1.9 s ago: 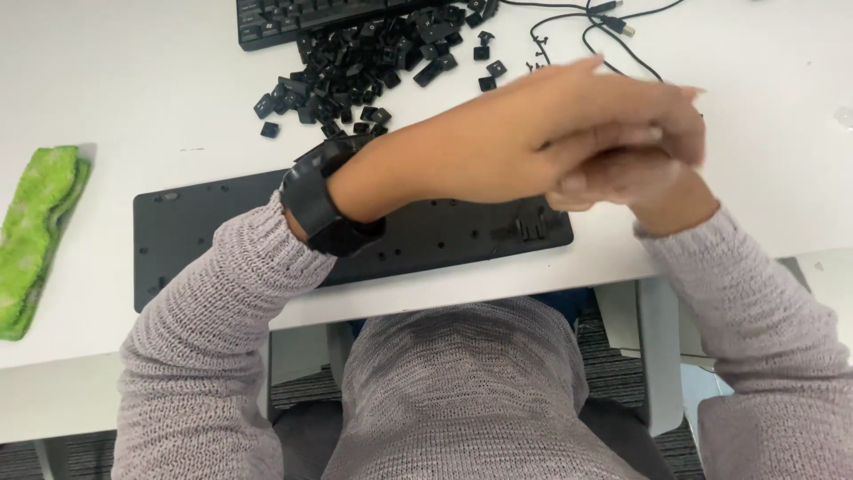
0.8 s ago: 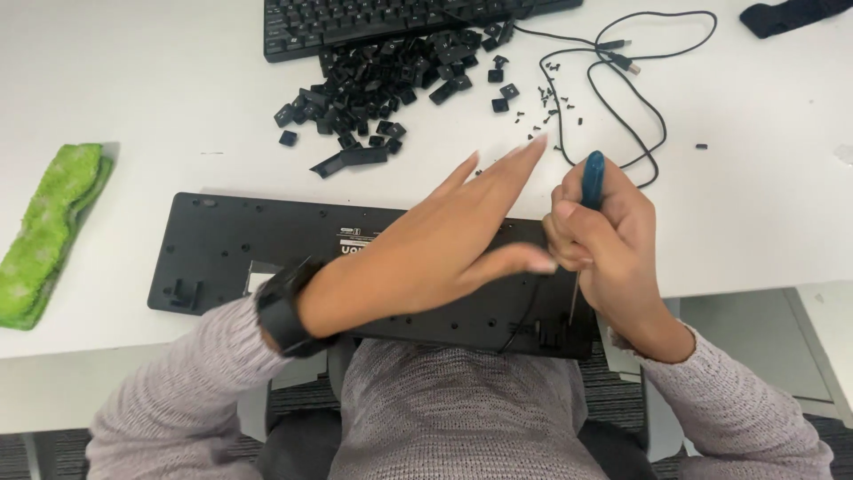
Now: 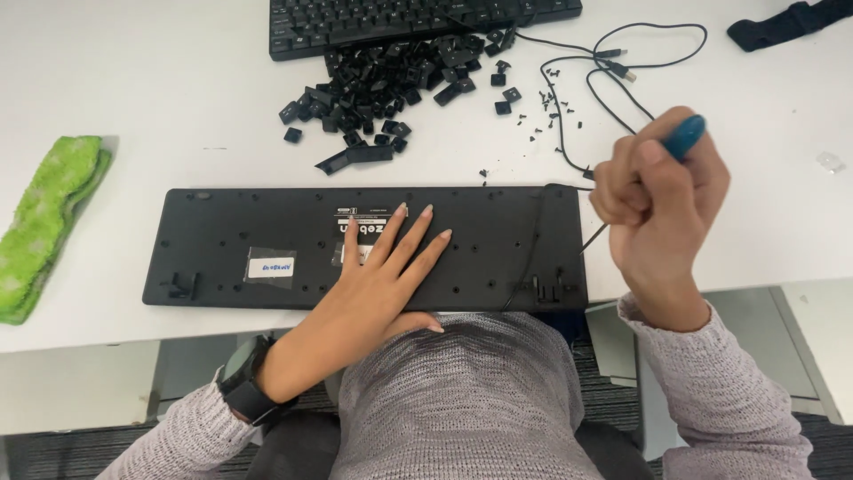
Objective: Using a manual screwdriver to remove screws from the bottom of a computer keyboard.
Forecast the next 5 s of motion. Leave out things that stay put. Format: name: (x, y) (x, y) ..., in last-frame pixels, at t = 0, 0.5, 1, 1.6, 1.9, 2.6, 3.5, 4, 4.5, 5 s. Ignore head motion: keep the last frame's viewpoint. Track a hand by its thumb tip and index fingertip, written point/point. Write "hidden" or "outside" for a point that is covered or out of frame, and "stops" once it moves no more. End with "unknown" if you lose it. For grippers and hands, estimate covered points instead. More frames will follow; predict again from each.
black keyboard with white labels: (365, 248) (365, 235) (380, 230) (409, 247) (423, 248) (414, 246) (420, 215) (431, 223) (407, 231) (407, 231)
blue-handled screwdriver: (649, 173) (639, 208) (608, 213) (649, 204) (641, 205) (611, 192) (535, 214) (483, 229) (194, 261) (139, 244)
left hand: (444, 332)/(444, 235) (444, 301)/(431, 212) (218, 241)/(158, 204) (210, 243)/(181, 204) (246, 253)/(210, 217) (255, 259)/(203, 212) (268, 295)/(222, 206) (254, 313)/(211, 213) (162, 235)/(210, 229) (151, 226)/(148, 195)
right hand: (647, 146)/(645, 179) (604, 196)/(606, 211) (578, 207)/(591, 207) (622, 200)/(629, 207) (615, 203)/(628, 205) (588, 193)/(601, 165) unknown

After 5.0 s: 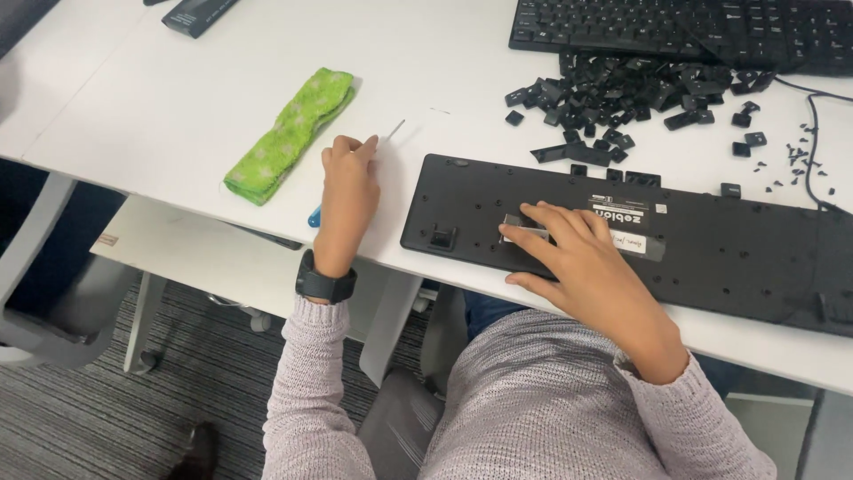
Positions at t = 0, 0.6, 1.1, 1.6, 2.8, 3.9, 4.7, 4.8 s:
black keyboard with white labels: (637, 243) (637, 243) (637, 248) (639, 235) (645, 217) (613, 211) (616, 217) (635, 217)
blue-handled screwdriver: (353, 177) (390, 180) stops
black USB cable: (814, 133) (814, 133) (814, 133) (814, 133) (814, 133) (814, 133) outside outside
left hand: (369, 166)/(376, 140) (419, 205)/(420, 172) (424, 215)/(424, 178) (457, 258)/(447, 187) (464, 220)/(478, 218) (448, 203)/(470, 218) (443, 201)/(461, 218) (443, 201)/(461, 218)
right hand: (509, 283)/(504, 230) (511, 283)/(507, 235) (448, 248)/(455, 230) (482, 195)/(484, 191) (455, 206)/(459, 194) outside/(851, 277) outside outside

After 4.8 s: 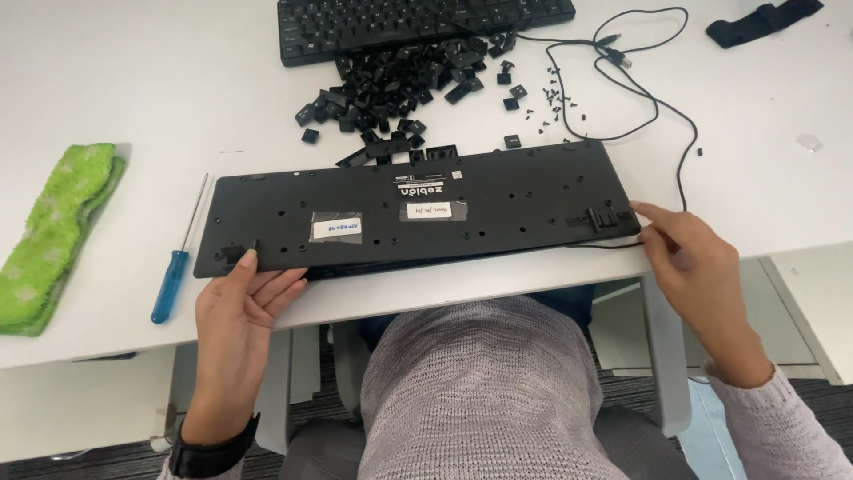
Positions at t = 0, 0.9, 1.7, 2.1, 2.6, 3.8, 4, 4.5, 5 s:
black USB cable: (656, 101) (644, 95) (644, 95) (644, 95) (644, 95) (644, 95) (644, 95) (620, 85) (622, 84)
left hand: (243, 253)/(275, 262) (243, 252)/(278, 258) (312, 276)/(313, 238) (344, 290)/(321, 246) (357, 302)/(348, 271) stops
right hand: (646, 235)/(634, 208) (588, 244)/(593, 206) (590, 233)/(593, 218) (593, 244)/(606, 216) (601, 241)/(604, 206) (623, 190)/(602, 169) (613, 138)/(604, 124) (585, 129)/(585, 126) (624, 120)/(629, 115)

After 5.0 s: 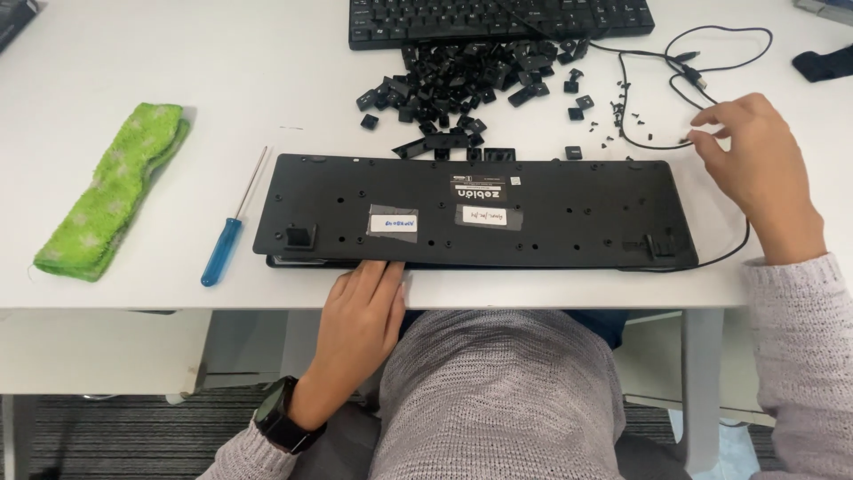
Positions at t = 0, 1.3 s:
black USB cable: (709, 99) (715, 120)
left hand: (399, 289)/(398, 259) (388, 300)/(392, 278)
right hand: (696, 137)/(703, 132) (574, 183)/(531, 172)

